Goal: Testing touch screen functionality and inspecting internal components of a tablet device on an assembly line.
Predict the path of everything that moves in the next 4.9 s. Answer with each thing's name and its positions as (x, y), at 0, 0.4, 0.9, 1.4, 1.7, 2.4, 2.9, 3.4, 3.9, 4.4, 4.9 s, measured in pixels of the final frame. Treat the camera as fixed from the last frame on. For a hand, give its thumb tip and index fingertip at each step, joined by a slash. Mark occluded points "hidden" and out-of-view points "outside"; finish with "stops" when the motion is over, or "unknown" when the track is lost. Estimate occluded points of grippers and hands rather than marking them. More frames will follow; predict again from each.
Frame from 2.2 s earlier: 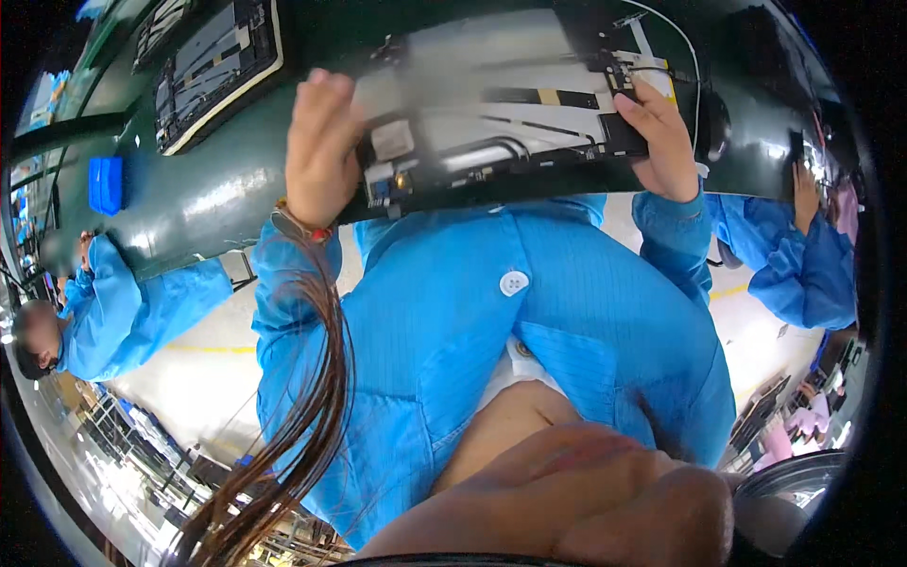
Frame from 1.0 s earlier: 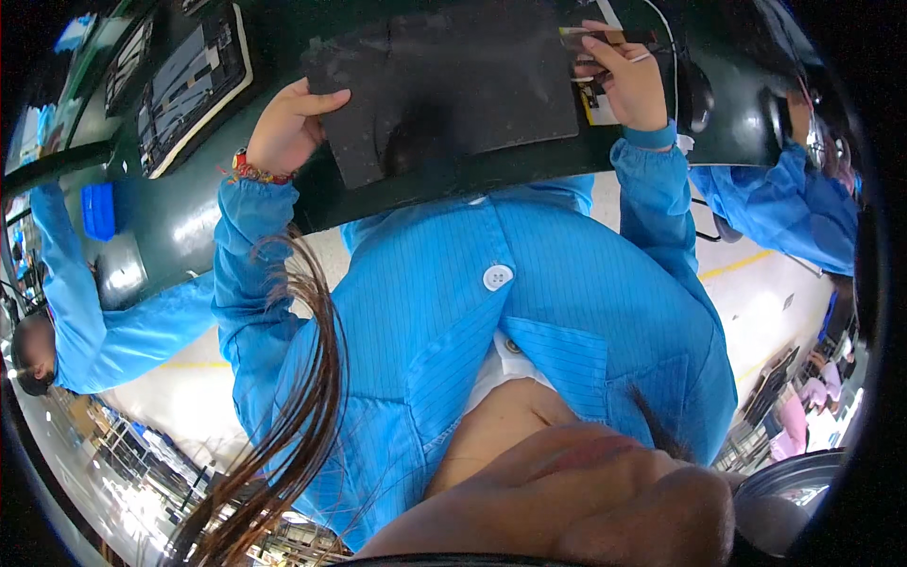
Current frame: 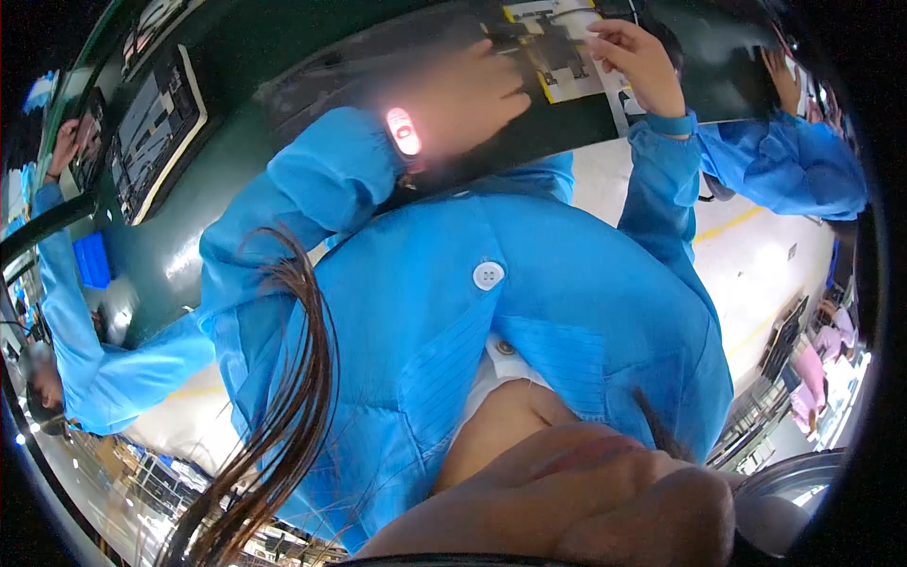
black tablet with exposed internals: (376, 74) (376, 74) (371, 71) (375, 71) (377, 71) (380, 69) (406, 106) (377, 64) (359, 73) stops
test cable bunch with plugs: (578, 31) (562, 41) (534, 35) (527, 39) (528, 40) (525, 45) (508, 33) (518, 32) stops
left hand: (494, 120)/(519, 100) (551, 69)/(558, 32) (511, 58)/(506, 50) (515, 56)/(503, 55) (515, 55)/(504, 57) (523, 56)/(509, 54) (445, 38)/(421, 6) (511, 46)/(501, 39) (469, 49)/(477, 38) stops
right hand: (592, 40)/(584, 25) (561, 55)/(557, 49) (547, 32)/(544, 43) (541, 37)/(541, 42) (542, 41)/(542, 42) (539, 52)/(548, 43) (521, 31)/(522, 25) (529, 25)/(532, 30) (528, 15)/(527, 24) stops

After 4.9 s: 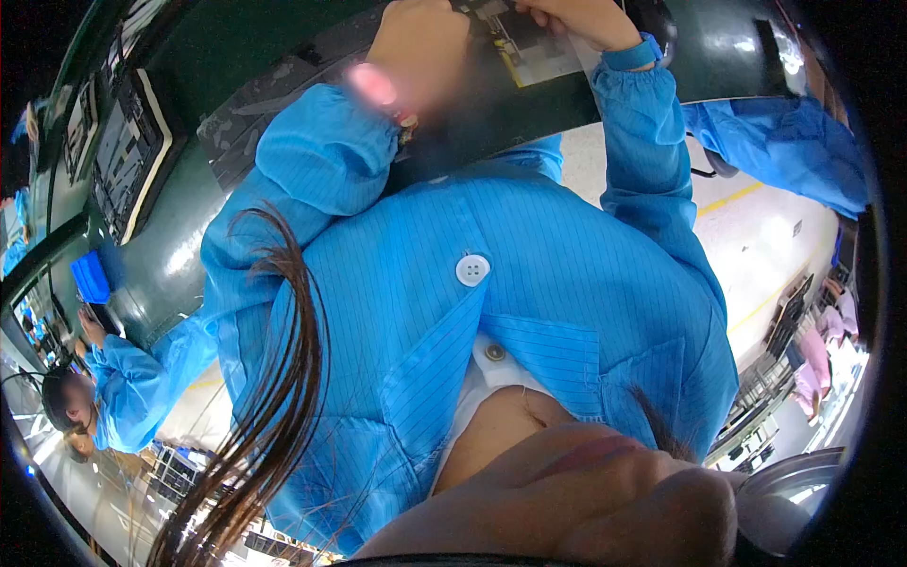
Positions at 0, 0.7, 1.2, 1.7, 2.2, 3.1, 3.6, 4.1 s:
black tablet with exposed internals: (323, 78) (320, 80) (322, 121) (322, 121) (322, 121) (322, 118) (347, 80) (335, 96)
test cable bunch with plugs: (507, 7) (503, 6) (505, 5) (506, 4) (507, 3) (517, 8) outside outside
left hand: (451, 32)/(458, 19) (466, 31)/(463, 21) (465, 36)/(462, 30) (615, 543)/(728, 474) (214, 189)/(196, 163) (192, 179)/(192, 135) (199, 92)/(245, 70) (180, 83)/(242, 42)
right hand: outside/(514, 2) outside/(513, 2) (502, 55)/(501, 33) (532, 24)/(523, 4) outside outside (509, 5)/outside (364, 148)/(373, 129)

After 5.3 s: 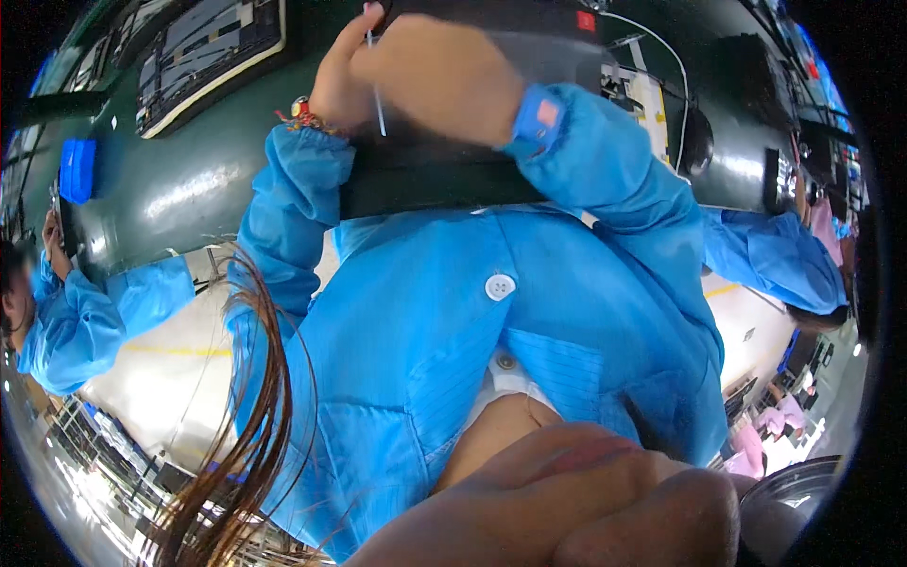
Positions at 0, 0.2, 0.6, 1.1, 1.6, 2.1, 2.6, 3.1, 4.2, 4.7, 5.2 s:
black tablet with exposed internals: (489, 78) (478, 78) (474, 69) (475, 77) (471, 78) (483, 79) (478, 83) (479, 84) (479, 81) stops
clear protective screen film: hidden hidden hidden hidden hidden (491, 79) (456, 106) (482, 112) (637, 97) (633, 106) (525, 75)
left hand: (362, 31)/(400, 25) (373, 44)/(400, 42) (324, 18)/(378, 19) (318, 20)/(375, 19) (317, 23)/(361, 22) (347, 47)/(375, 34) (316, 44)/(348, 35) (316, 45)/(344, 39) (334, 4)/(402, 7) (334, 4)/(398, 8) (342, 2)/(413, 5)
right hand: (381, 79)/(368, 66) (421, 110)/(395, 72) (520, 115)/(487, 82) outside (552, 124)/(543, 107) (480, 159)/(448, 130) (415, 170)/(392, 153) (455, 190)/(431, 174) (702, 70)/(694, 72) (679, 82)/(678, 77) (474, 81)/(465, 22)

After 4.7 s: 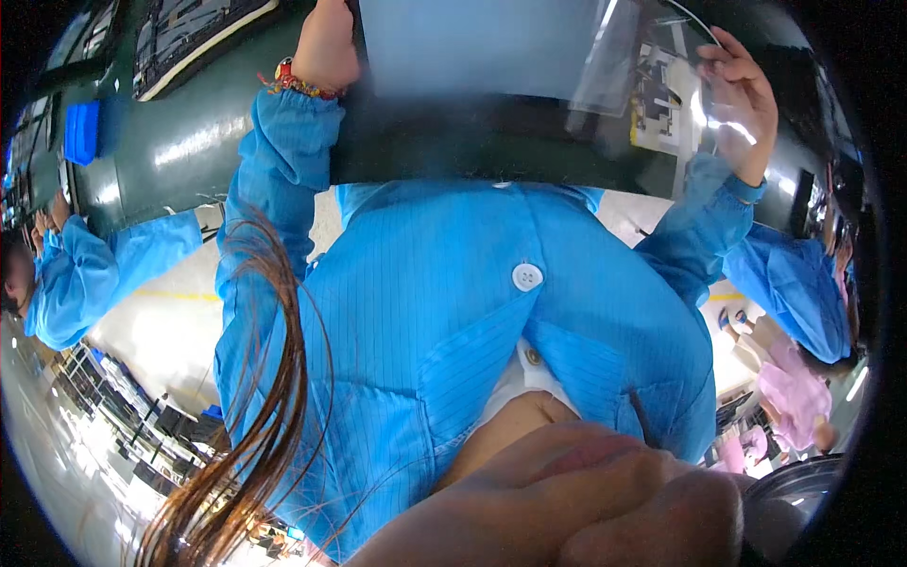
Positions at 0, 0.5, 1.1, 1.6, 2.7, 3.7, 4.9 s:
black tablet with exposed internals: (489, 40) (488, 38) (488, 41) (484, 49) (466, 31) (424, 28) (458, 35)
test cable bunch with plugs: (659, 64) (659, 64) (659, 64) (659, 64) (642, 47) (597, 49) (649, 59)
clear protective screen film: (666, 92) (540, 41) hidden hidden hidden hidden hidden
right hand: (720, 76)/(720, 70) (481, 43)/outside (604, 93)/(609, 80) (590, 114)/(593, 103) (634, 40)/(633, 26) (604, 49)/(603, 36) (721, 127)/(736, 115)

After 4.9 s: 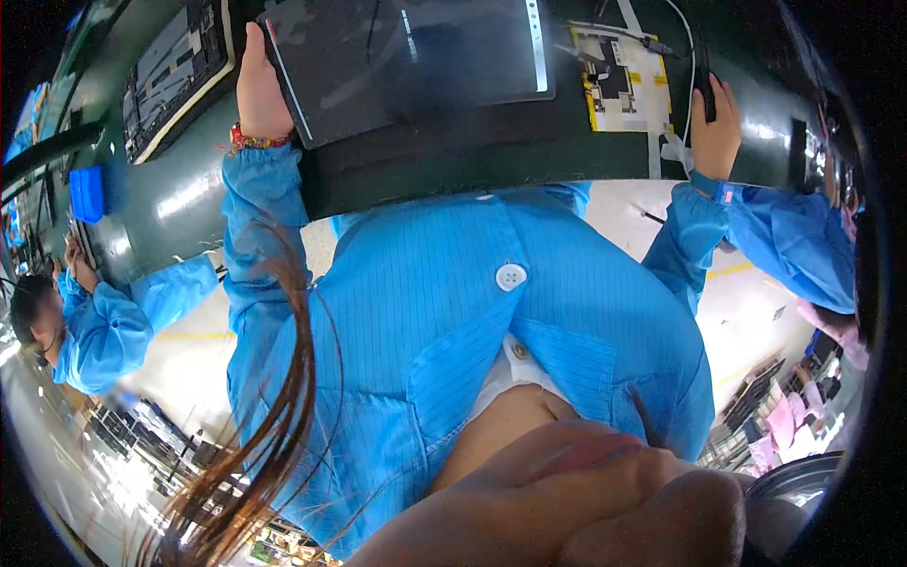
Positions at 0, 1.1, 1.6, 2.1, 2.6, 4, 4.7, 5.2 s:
black tablet with exposed internals: (414, 54) (404, 54) (389, 51) (387, 53) (396, 50) (418, 60) stops
test cable bunch with plugs: (612, 35) (581, 32) (543, 32) (548, 34) (571, 41) (593, 34) (587, 32) (596, 41)
left hand: (251, 31)/(291, 15) (244, 32)/(285, 15) (236, 36)/(278, 18) (233, 38)/(273, 20) (237, 33)/(273, 20) (251, 34)/(289, 19) stops
right hand: (699, 89)/(712, 73) (559, 31)/(577, 20) (559, 31)/(554, 30) (559, 26)/(557, 26) (560, 29)/(557, 25) (552, 106)/(544, 72) (580, 23)/(593, 5) (495, 94)/(508, 91)

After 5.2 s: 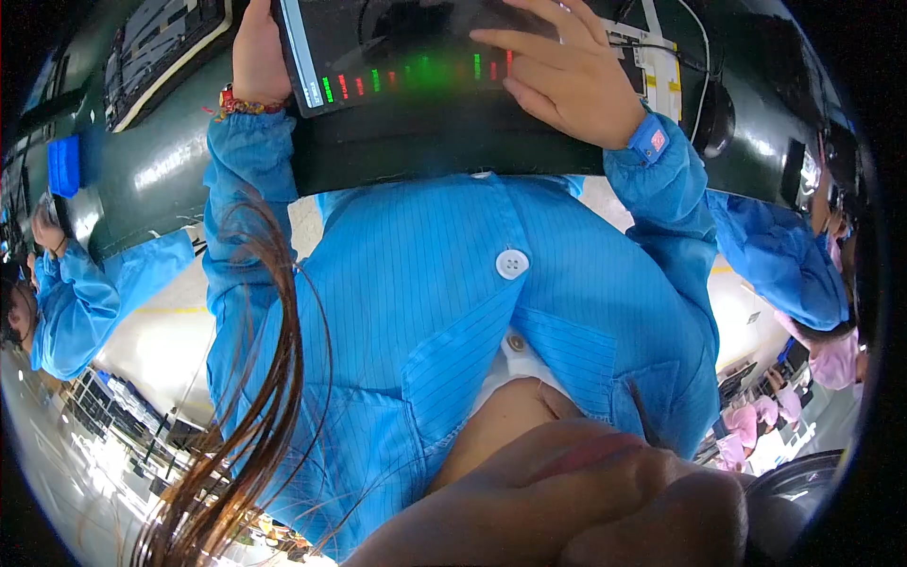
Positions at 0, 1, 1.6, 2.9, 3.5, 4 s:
black tablet with exposed internals: (425, 37) (415, 21) (388, 23) (421, 14) (408, 23) (415, 23)
test cable bunch with plugs: (631, 43) (603, 25) (591, 26) (587, 46) (669, 55) (669, 55)
right hand: (517, 78)/(531, 77) (591, 13)/(584, 8) (576, 18)/(577, 14) (560, 30)/(560, 6) (562, 73)/outside outside

